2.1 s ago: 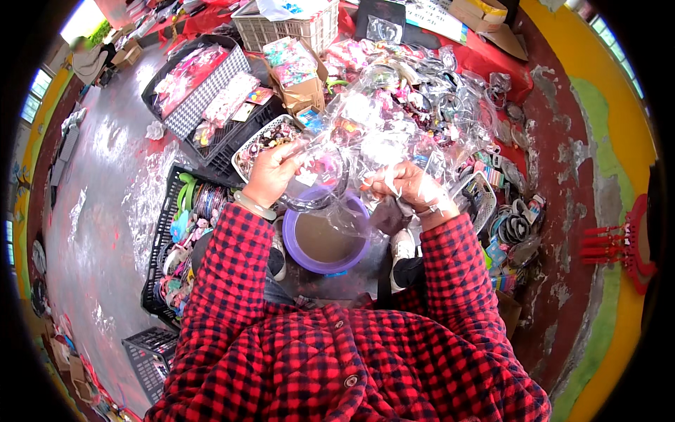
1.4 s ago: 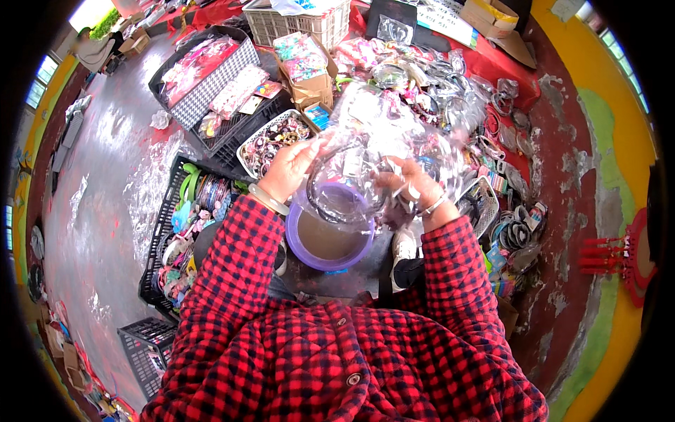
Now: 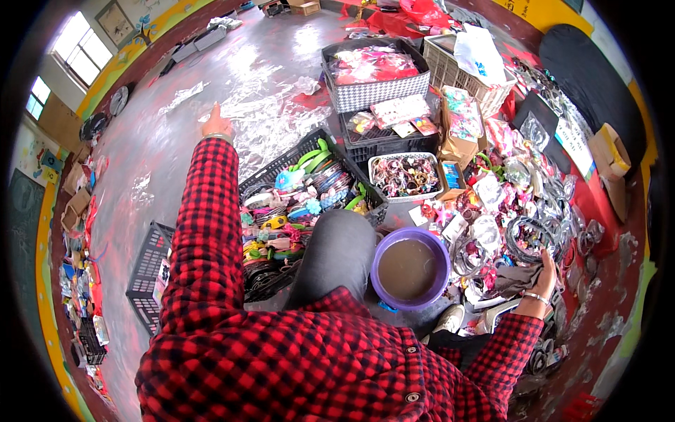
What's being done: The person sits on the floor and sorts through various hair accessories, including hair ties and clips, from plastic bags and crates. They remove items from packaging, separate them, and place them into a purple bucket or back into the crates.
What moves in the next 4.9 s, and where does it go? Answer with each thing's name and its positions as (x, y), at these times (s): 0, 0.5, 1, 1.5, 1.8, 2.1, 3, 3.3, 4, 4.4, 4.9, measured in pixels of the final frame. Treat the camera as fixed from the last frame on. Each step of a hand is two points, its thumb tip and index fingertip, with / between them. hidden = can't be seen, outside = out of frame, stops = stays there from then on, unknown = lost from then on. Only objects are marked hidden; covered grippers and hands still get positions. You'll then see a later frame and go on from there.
bunch of black and silver headbands: (529, 241) (520, 226) (518, 231) (481, 216) (483, 220) (473, 222) (471, 227) (468, 232) (464, 221) (467, 221) (461, 223)
gray-brown cloth: (517, 279) (508, 268) (499, 278) (507, 262) (510, 257) (512, 241) (465, 222) (459, 222) (459, 217) (460, 219) (456, 222)
left hand: (217, 106)/(215, 114) (321, 125)/(326, 128) (498, 217)/(504, 218) (481, 220)/(486, 212) (479, 220)/(485, 211) (478, 224)/(485, 211) (474, 200)/(480, 202) (470, 202)/(477, 204) (469, 199)/(474, 199) stops
right hand: (545, 248)/(541, 247) (537, 247)/(535, 240) (535, 254)/(527, 246) (526, 258)/(526, 242) (537, 251)/(532, 240) (539, 244)/(531, 232) (474, 382)/(480, 376) (451, 305)/(458, 299) (453, 306)/(458, 302) (453, 307)/(457, 304) (452, 309)/(455, 306)

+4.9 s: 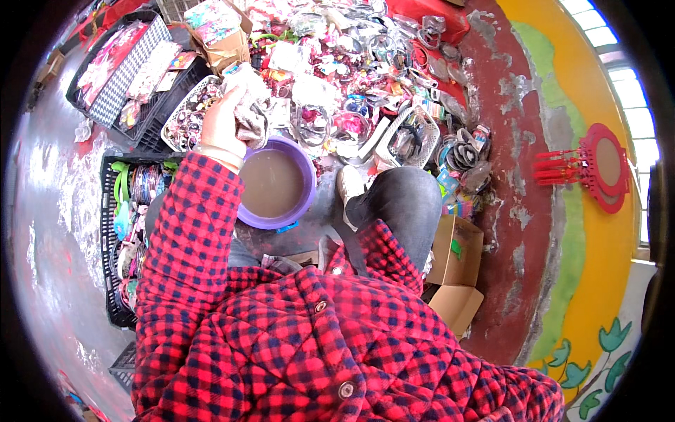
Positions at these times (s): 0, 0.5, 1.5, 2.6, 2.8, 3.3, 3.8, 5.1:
bunch of black and silver headbands: (254, 109) (253, 107) (249, 110) (248, 111) (246, 110) (247, 110) (260, 91) (251, 85)
gray-brown cloth: (249, 112) (247, 112) (244, 114) (244, 118) (242, 118) (246, 119) (258, 116) (379, 76)
left hand: (240, 86)/(249, 82) (236, 88)/(243, 83) (234, 90)/(241, 86) (230, 91)/(238, 85) (230, 89)/(236, 85) (235, 90)/(243, 86) (246, 82)/(258, 69) (250, 90)/(252, 77)
right hand: (338, 180)/(339, 175) (338, 180)/(339, 176) (337, 178)/(337, 178) (334, 178)/(334, 180) (334, 178)/(335, 182) (343, 193)/(343, 198) (357, 107)/(353, 95) (418, 60)/(380, 38)

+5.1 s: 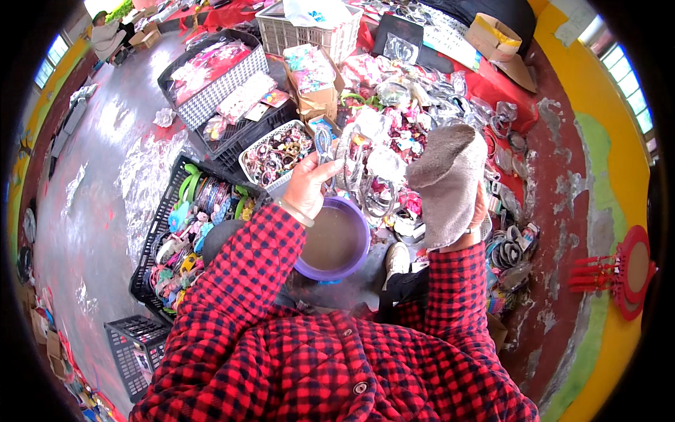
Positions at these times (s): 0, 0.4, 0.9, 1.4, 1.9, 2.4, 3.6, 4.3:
bunch of black and silver headbands: (340, 158) (346, 146) (357, 155) (361, 158) (366, 166) (374, 180) (348, 163) (343, 158)
gray-brown cloth: (448, 181) (376, 193) (366, 194) (363, 192) (390, 189) (411, 185) (370, 178) (352, 191)
left hand: (338, 162)/(342, 151) (347, 168)/(349, 151) (352, 180)/(357, 166) (358, 187)/(364, 177) (363, 207)/(358, 203) (367, 219)/(361, 212) (339, 163)/(347, 156) (338, 158)/(335, 163)
right hand: (483, 174)/(457, 144) (398, 174)/(377, 162) (379, 187)/(365, 168) (372, 184)/(365, 173) (409, 165)/(395, 160) (425, 158)/(414, 155) (366, 187)/(369, 180) (356, 202)/(360, 200)

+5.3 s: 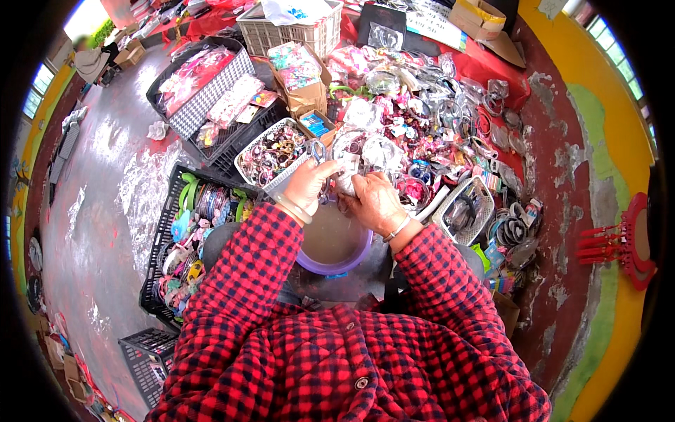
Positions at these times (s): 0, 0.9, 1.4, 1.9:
gray-brown cloth: (347, 181) (348, 193) (344, 198) (359, 191)
left hand: (338, 160)/(342, 160) (328, 154)/(338, 161) (319, 145)/(323, 159) (300, 141)/(303, 156)
right hand: (347, 196)/(358, 190) (353, 209)/(357, 197) (350, 212)/(354, 199) (371, 200)/(370, 192)

